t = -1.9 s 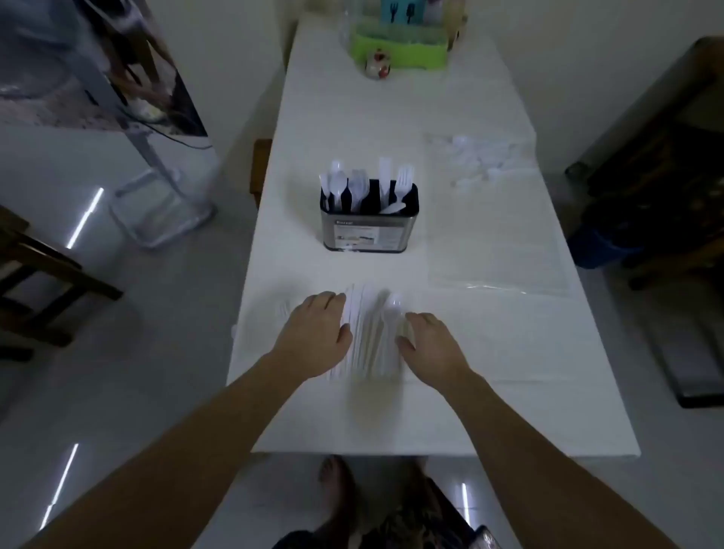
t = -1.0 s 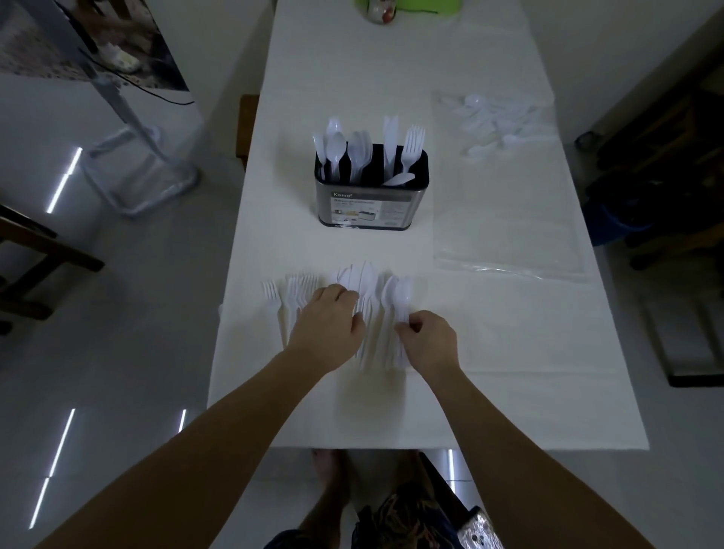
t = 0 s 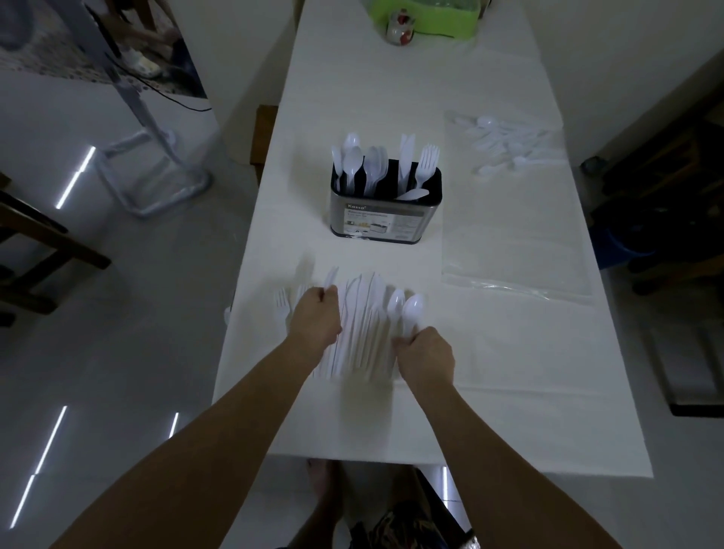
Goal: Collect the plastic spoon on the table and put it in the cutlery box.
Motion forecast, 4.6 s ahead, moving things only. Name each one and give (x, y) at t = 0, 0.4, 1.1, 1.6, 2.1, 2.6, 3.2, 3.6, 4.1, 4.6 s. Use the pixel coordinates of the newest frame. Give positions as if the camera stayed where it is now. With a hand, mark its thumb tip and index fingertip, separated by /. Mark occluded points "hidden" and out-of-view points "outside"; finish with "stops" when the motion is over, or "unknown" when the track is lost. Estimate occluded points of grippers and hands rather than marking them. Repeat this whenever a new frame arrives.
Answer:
bunch of white plastic spoons: (405, 316) (406, 318) (342, 306) (317, 303) (320, 304) (320, 307) (313, 305) (225, 316) (234, 333) (301, 300)
left hand: (328, 286)/(336, 298) (337, 300)/(347, 307) (343, 290)/(352, 308) (323, 306)/(327, 301) (325, 305)/(331, 300) (324, 310)/(329, 306) (331, 300)/(329, 314) (227, 307)/(241, 314) (248, 332)/(250, 334) (310, 305)/(311, 315)
right hand: (400, 338)/(413, 346) (413, 343)/(414, 358) (358, 317)/(349, 333) (395, 348)/(394, 360) (401, 351)/(399, 360) (387, 342)/(386, 353) (331, 330)/(328, 345) (267, 377)/(270, 388) (287, 362)/(284, 368) (308, 291)/(317, 246)

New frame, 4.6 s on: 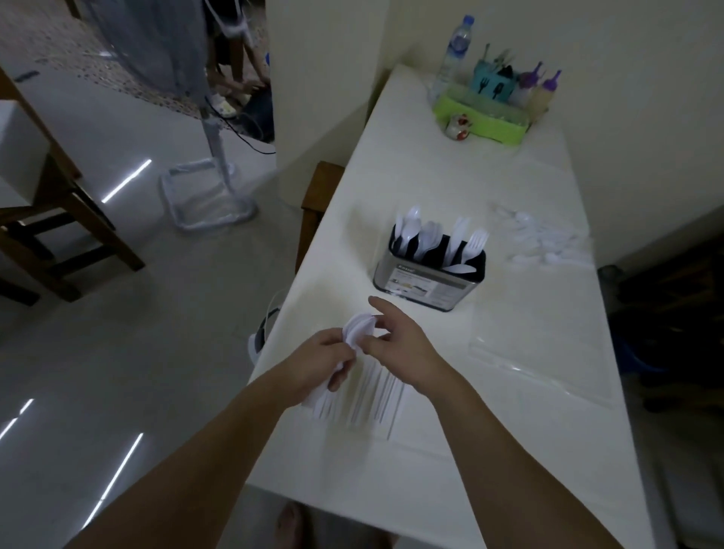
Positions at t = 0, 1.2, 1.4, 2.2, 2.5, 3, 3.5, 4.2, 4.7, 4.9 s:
bunch of white plastic spoons: (348, 343) (429, 286) (436, 285) (464, 241) (465, 237) (468, 227) (470, 234) (461, 225) (445, 230) (437, 243)
left hand: (354, 349)/(354, 359) (427, 295)/(426, 295) (436, 294)/(433, 302) (416, 271)/(413, 253) (415, 256)/(409, 242) (433, 257)/(429, 259) (438, 250)/(437, 222) (420, 250)/(422, 250) (426, 250)/(421, 244) (428, 245)/(421, 238)
right hand: (356, 336)/(369, 297) (429, 282)/(427, 261) (440, 279)/(435, 268) (498, 222)/(489, 217) (502, 219)/(488, 216) (509, 214)/(493, 211) (505, 219)/(493, 218) (483, 211)/(471, 212) (463, 219)/(452, 223) (452, 236)/(442, 238)

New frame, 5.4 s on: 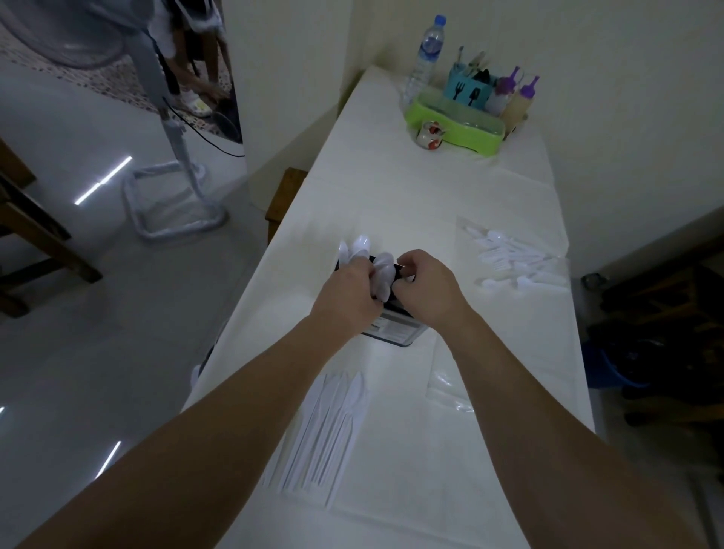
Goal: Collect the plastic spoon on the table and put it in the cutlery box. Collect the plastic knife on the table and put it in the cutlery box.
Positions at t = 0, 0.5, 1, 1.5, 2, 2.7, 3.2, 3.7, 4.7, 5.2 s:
bunch of white plastic knives: (329, 435) (329, 435) (329, 435) (329, 435) (329, 435) (327, 427) (344, 427) (276, 406) (258, 417) (246, 417)
left hand: (378, 290)/(371, 275) (382, 286)/(367, 277) (324, 329)/(313, 304) (298, 456)/(289, 434) (312, 443)/(307, 438) (286, 409)/(296, 419) (297, 415)/(304, 423) (279, 394)/(288, 402) (278, 400)/(278, 414) (262, 385)/(268, 404)
right hand: (397, 277)/(398, 266) (409, 285)/(407, 273) (381, 350)/(382, 334) (357, 445)/(364, 442) (353, 458)/(355, 464) (331, 441)/(334, 455) (340, 456)/(342, 472) (332, 439)/(339, 446) (305, 447)/(309, 461) (262, 432)/(262, 443)

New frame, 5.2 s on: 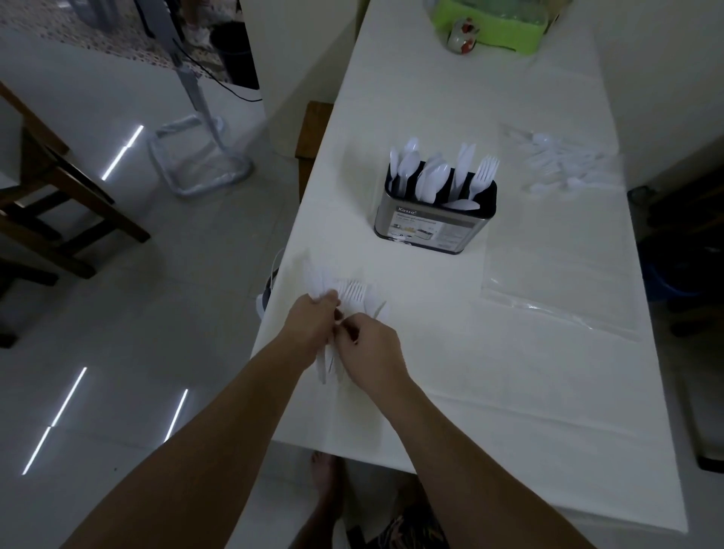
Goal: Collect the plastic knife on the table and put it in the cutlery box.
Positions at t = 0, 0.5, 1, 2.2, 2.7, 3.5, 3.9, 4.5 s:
bunch of white plastic knives: (324, 315) (319, 321) (325, 322) (386, 337) (435, 300) (502, 215) (562, 178) (551, 165)
left hand: (331, 290)/(337, 308) (323, 295)/(331, 310) (334, 298)/(338, 309) (420, 311)/(418, 313) (455, 314)/(448, 313) (503, 239)/(484, 249) (454, 243)/(471, 228) (473, 194)/(464, 198)
right hand: (341, 324)/(341, 335) (368, 341)/(372, 350) (372, 338)/(380, 352) (402, 291)/(402, 289) (447, 263)/(461, 270) (525, 191)/(524, 193) (599, 143)/(598, 146) (586, 132)/(589, 134)

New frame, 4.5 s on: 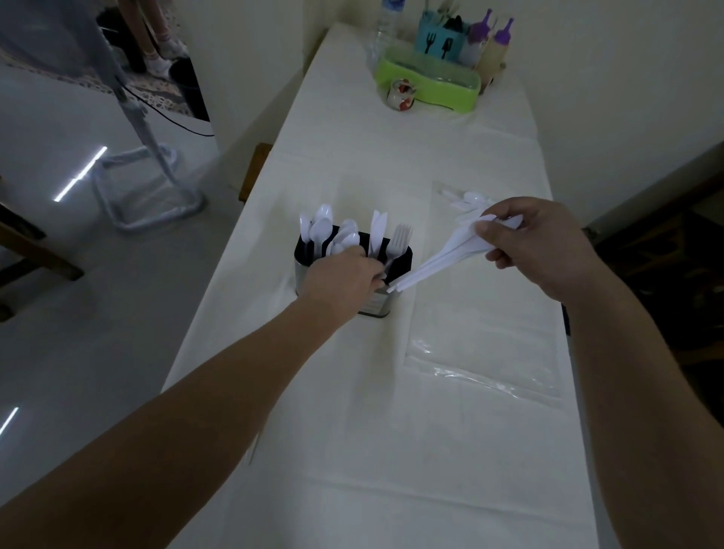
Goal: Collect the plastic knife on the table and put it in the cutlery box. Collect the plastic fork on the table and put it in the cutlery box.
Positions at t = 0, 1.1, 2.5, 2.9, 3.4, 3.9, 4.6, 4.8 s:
bunch of white plastic knives: (447, 251) (409, 232) (374, 234) (371, 242) stops
bunch of white plastic forks: (236, 387) (236, 387) (236, 387) (236, 387) (236, 387) (236, 387) (236, 404) (241, 404)
left hand: (383, 269)/(377, 269) (358, 231)/(361, 235) (347, 248)/(354, 230) (333, 253)/(347, 238) (230, 315)/(232, 306) (219, 404)/(201, 413) (217, 415)/(217, 423) (221, 404)/(216, 394)
right hand: (478, 221)/(479, 224) (426, 199)/(428, 203) (369, 243)/(388, 220) (386, 224)/(403, 213) (321, 312)/(327, 299) (257, 421)/(274, 422) (254, 436)/(257, 456) (264, 436)/(268, 461)

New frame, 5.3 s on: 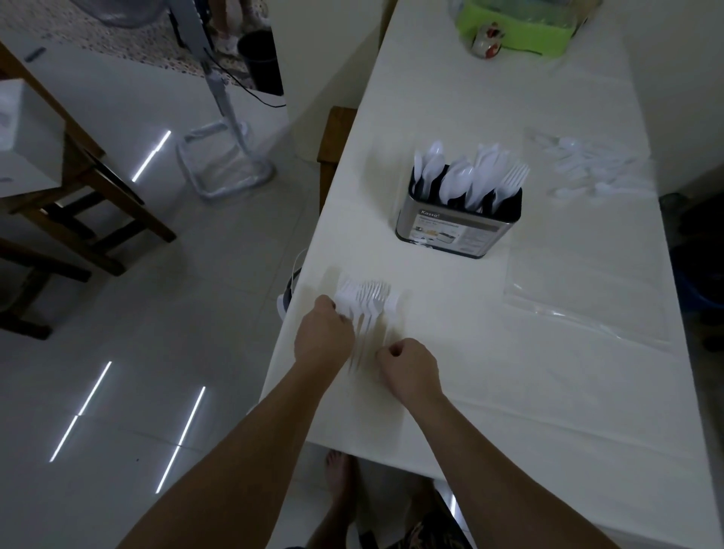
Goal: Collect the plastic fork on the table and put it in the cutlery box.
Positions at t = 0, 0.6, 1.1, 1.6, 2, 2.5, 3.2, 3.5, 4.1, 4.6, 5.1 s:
bunch of white plastic forks: (368, 314) (361, 313) (344, 311) (338, 310) (308, 314) (358, 295) (445, 302) (477, 290) (533, 247) (545, 230) (599, 169)
left hand: (336, 313)/(334, 314) (325, 297)/(330, 315) (327, 307)/(331, 317) (346, 307)/(339, 324) (314, 304)/(321, 319) (374, 294)/(365, 318) (448, 307)/(428, 318) (470, 302)/(460, 300) (517, 263)/(497, 246) (535, 247)/(509, 236) (470, 242)/(467, 218)
right hand: (385, 352)/(392, 368) (366, 329)/(371, 339) (360, 344)/(363, 357) (335, 336)/(341, 356) (346, 340)/(355, 346) (366, 330)/(357, 342) (452, 274)/(441, 275) (473, 262)/(476, 274) (527, 242)/(525, 240) (540, 223)/(531, 224) (622, 155)/(615, 154)

